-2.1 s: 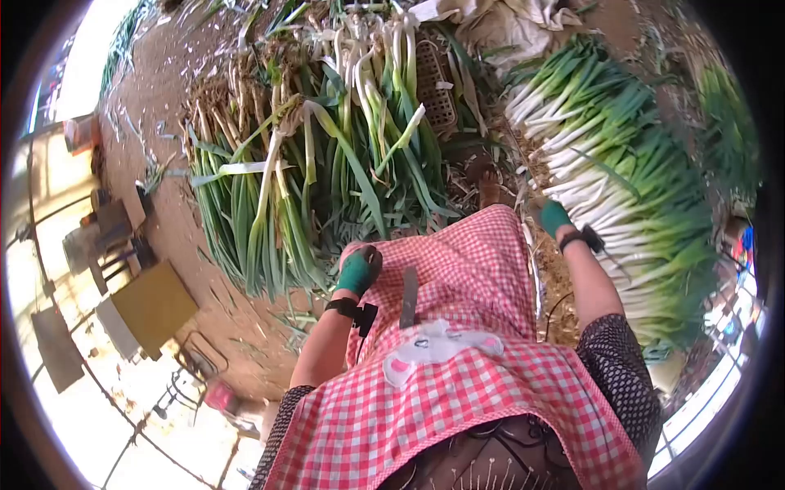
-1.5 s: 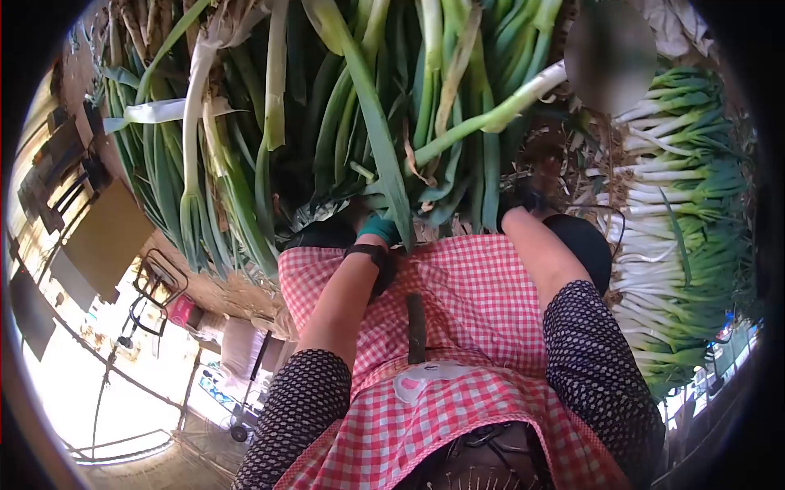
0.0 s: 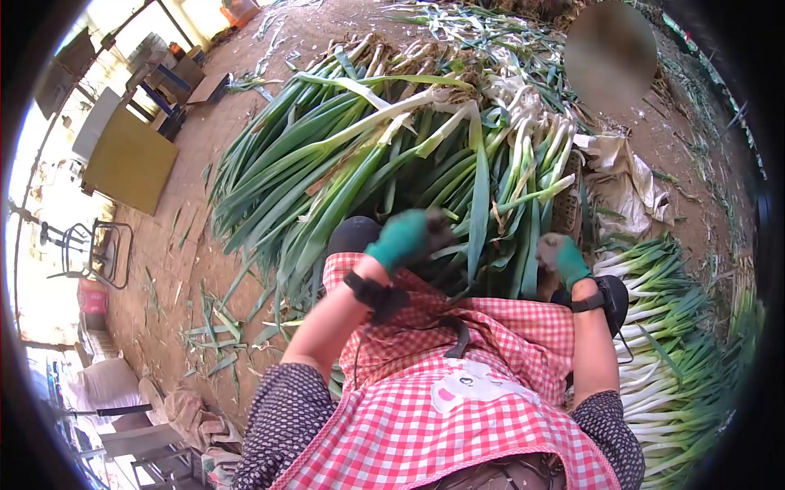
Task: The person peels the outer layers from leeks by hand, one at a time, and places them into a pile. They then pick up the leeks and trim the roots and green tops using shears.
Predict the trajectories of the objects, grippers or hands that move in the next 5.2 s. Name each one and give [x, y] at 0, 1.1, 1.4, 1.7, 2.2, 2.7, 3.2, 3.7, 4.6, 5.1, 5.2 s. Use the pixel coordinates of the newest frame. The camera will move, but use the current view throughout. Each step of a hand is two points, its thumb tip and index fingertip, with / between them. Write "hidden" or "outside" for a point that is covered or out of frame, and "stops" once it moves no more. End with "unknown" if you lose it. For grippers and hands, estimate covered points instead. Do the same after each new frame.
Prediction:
leek with long white stalk: [350, 135] [405, 224] [439, 273] [437, 246] [436, 256] [431, 246] [460, 252] [463, 258] [436, 241] [394, 237] [394, 235]
left hand: [450, 235]/[443, 230] [431, 221]/[428, 213] [458, 260]/[452, 241] [482, 205]/[478, 197] [480, 232]/[477, 226] [475, 216]/[477, 214] [480, 200]/[512, 228] [504, 224]/[494, 227] [470, 237]/[463, 225] [458, 239]/[459, 221] [455, 239]/[459, 221]
right hand: [537, 246]/[536, 251] [470, 133]/[456, 134] [494, 186]/[485, 192] [504, 181]/[492, 176] [483, 148]/[475, 145] [556, 161]/[518, 149] [555, 172]/[542, 154] [522, 176]/[515, 186] [540, 192]/[535, 170] [520, 228]/[515, 213] [517, 232]/[515, 217]

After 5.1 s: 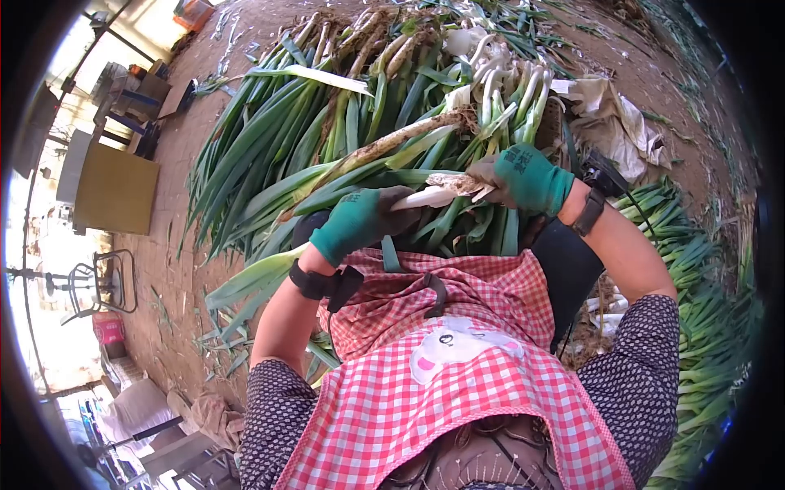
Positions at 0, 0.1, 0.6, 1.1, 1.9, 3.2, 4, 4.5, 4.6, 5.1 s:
leek with long white stalk: [350, 224] [350, 222] [342, 212] [354, 207] [388, 217] [372, 228] [310, 186] [314, 167] [327, 179] [293, 196]
thick leek with brownish outer skin: [350, 162] [350, 162] [350, 162] [350, 162] [350, 162] [350, 162] [350, 162] [330, 104] [311, 134] [302, 145]
long leek leaf with pale sheath: hidden hidden hidden hidden [463, 205] [458, 215] [499, 101] stops
left hand: [414, 217]/[415, 197] [412, 217]/[414, 197] [407, 211]/[418, 187] [413, 201]/[424, 170] [409, 199]/[397, 188] [387, 221]/[389, 221] [328, 183]/[322, 174] [336, 163]/[321, 164] [350, 176]/[340, 176] [312, 176]/[311, 168]
right hand: [483, 196]/[476, 179] [481, 200]/[476, 183] [469, 198]/[463, 185] [477, 151]/[481, 145] [538, 124]/[529, 112] [552, 213]/[542, 212] [423, 165]/[419, 167] [326, 122]/[313, 116] [327, 132]/[315, 122] [341, 110]/[325, 100]

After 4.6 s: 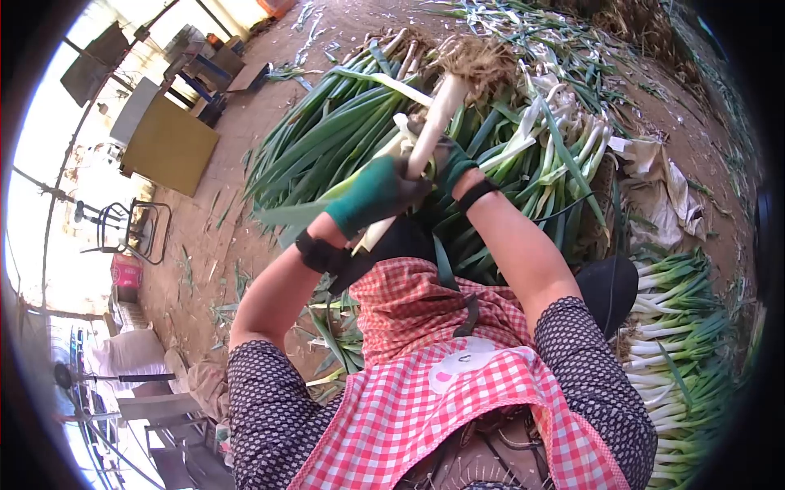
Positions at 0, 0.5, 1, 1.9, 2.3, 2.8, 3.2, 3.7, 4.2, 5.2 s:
leek with long white stalk: [405, 184] [367, 192] [360, 169] [406, 215] [409, 213] [405, 215] [368, 227] [423, 228] [410, 232] [396, 249]
thick leek with brownish outer skin: [399, 141] [396, 148] [405, 134] [446, 191] [452, 172] [437, 181] [405, 202] [448, 214] [435, 220] [422, 242]
broad leek leaf with pale sheath: hidden hidden hidden hidden hidden [443, 257] [597, 217] [509, 195] [582, 188] [586, 107]
left hand: [427, 186]/[416, 185] [389, 179]/[387, 172] [393, 153]/[391, 155] [435, 210]/[434, 206] [445, 180]/[444, 181] [434, 187]/[437, 186] [400, 209]/[401, 206] [457, 209]/[453, 202] [443, 209]/[442, 211] [426, 245]/[427, 246]
right hand: [410, 143]/[399, 131] [433, 127]/[420, 114] [483, 122]/[473, 114] [706, 352]/[706, 351] [583, 152]/[561, 133] [437, 209]/[431, 191] [585, 162]/[582, 164] [484, 150]/[482, 159] [582, 115]/[579, 124] [573, 105]/[569, 87]

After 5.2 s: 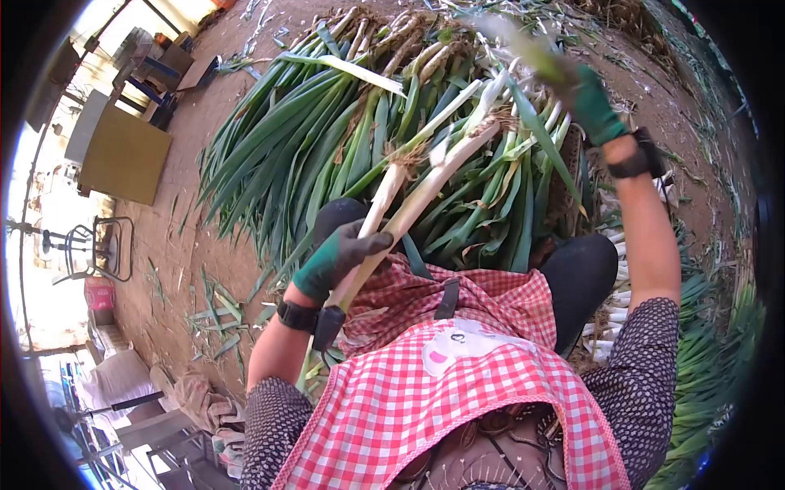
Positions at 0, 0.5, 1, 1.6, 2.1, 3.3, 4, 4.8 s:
leek with long white stalk: [359, 245] [346, 226] [354, 214] [353, 231] [327, 241] [353, 226] [382, 212] [503, 212]
thick leek with brownish outer skin: [386, 236] [370, 236] [384, 218] [394, 211] [358, 214] [373, 205] [409, 190] [520, 230]
broad leek leaf with pale sheath: [558, 80] [480, 209] [492, 173] [534, 167] [669, 321] [511, 130] hidden hidden
left hand: [391, 238]/[392, 238] [385, 231]/[391, 223] [402, 224]/[403, 210] [385, 233]/[384, 211] [351, 209]/[361, 216] [371, 183]/[382, 194] [408, 197]/[411, 184] [511, 246]/[523, 230]
right hand: [544, 78]/[539, 59] [479, 215]/[474, 200] [478, 178]/[480, 172] [608, 89]/[597, 87] [704, 268]/[700, 268] [538, 93]/[521, 106] [490, 123]/[475, 118] [530, 244]/[534, 206]

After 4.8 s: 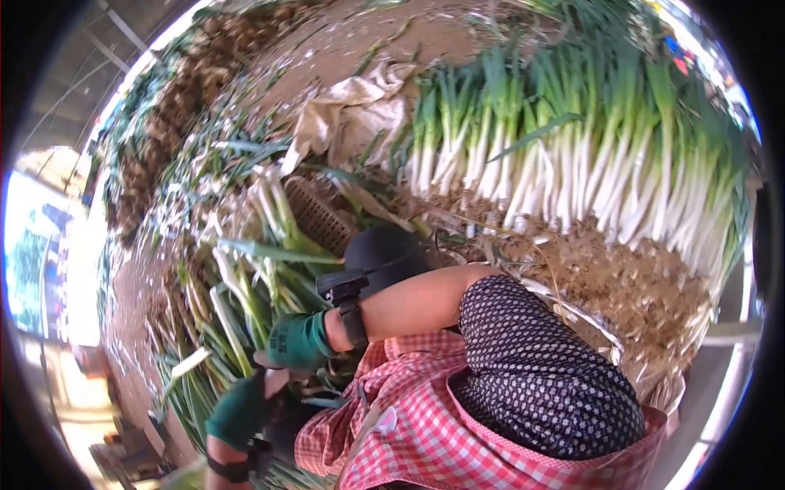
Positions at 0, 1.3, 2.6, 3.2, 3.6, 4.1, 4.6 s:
slender leek with green top: hidden hidden [224, 302] [221, 311] [210, 317] [229, 295] [183, 339]
thick leek with green top: hidden hidden [277, 282] [271, 284] [253, 278] [235, 279] [193, 333]
left hand: [278, 399]/[275, 380] [271, 324]/[265, 320] [239, 305]/[232, 299] [226, 309]/[227, 309] [217, 319]/[217, 308] [235, 295]/[230, 285] [195, 333]/[197, 327]
right hand: [294, 371]/[267, 355] [528, 135]/[532, 131] [265, 275]/[282, 263] [264, 294]/[275, 279] [243, 285]/[247, 277] [233, 304]/[231, 284] [188, 286]/[190, 227]

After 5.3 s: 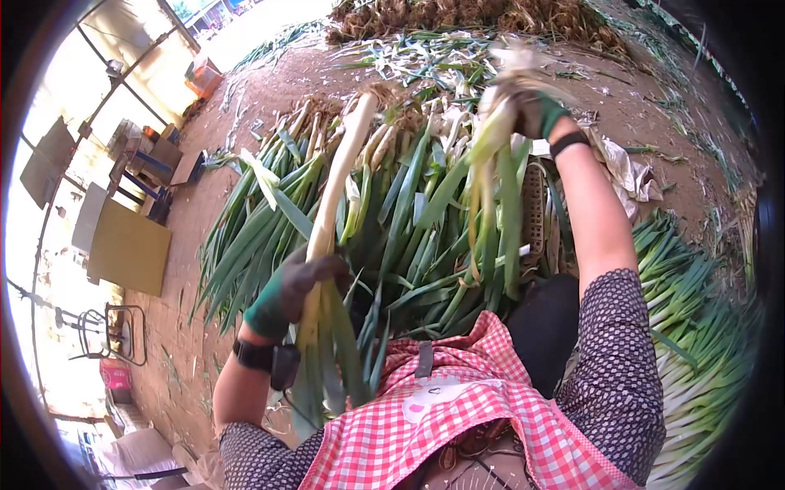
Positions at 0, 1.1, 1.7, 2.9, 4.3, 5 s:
slender leek with green top: [319, 251] [374, 251] [371, 264] [457, 238] [405, 257] [310, 196]
thick leek with green top: [326, 255] [387, 257] [395, 278] [468, 242] [420, 255] [319, 198]
left hand: [335, 263]/[343, 258] [395, 277]/[371, 251] [400, 286]/[368, 243] [473, 258]/[471, 251] [423, 274]/[426, 263] [340, 231]/[333, 213]
right hand: [505, 93]/[501, 96] [445, 57]/[433, 56] [471, 139]/[463, 143] [533, 191]/[512, 163] [453, 213]/[444, 210] [479, 304]/[461, 267]

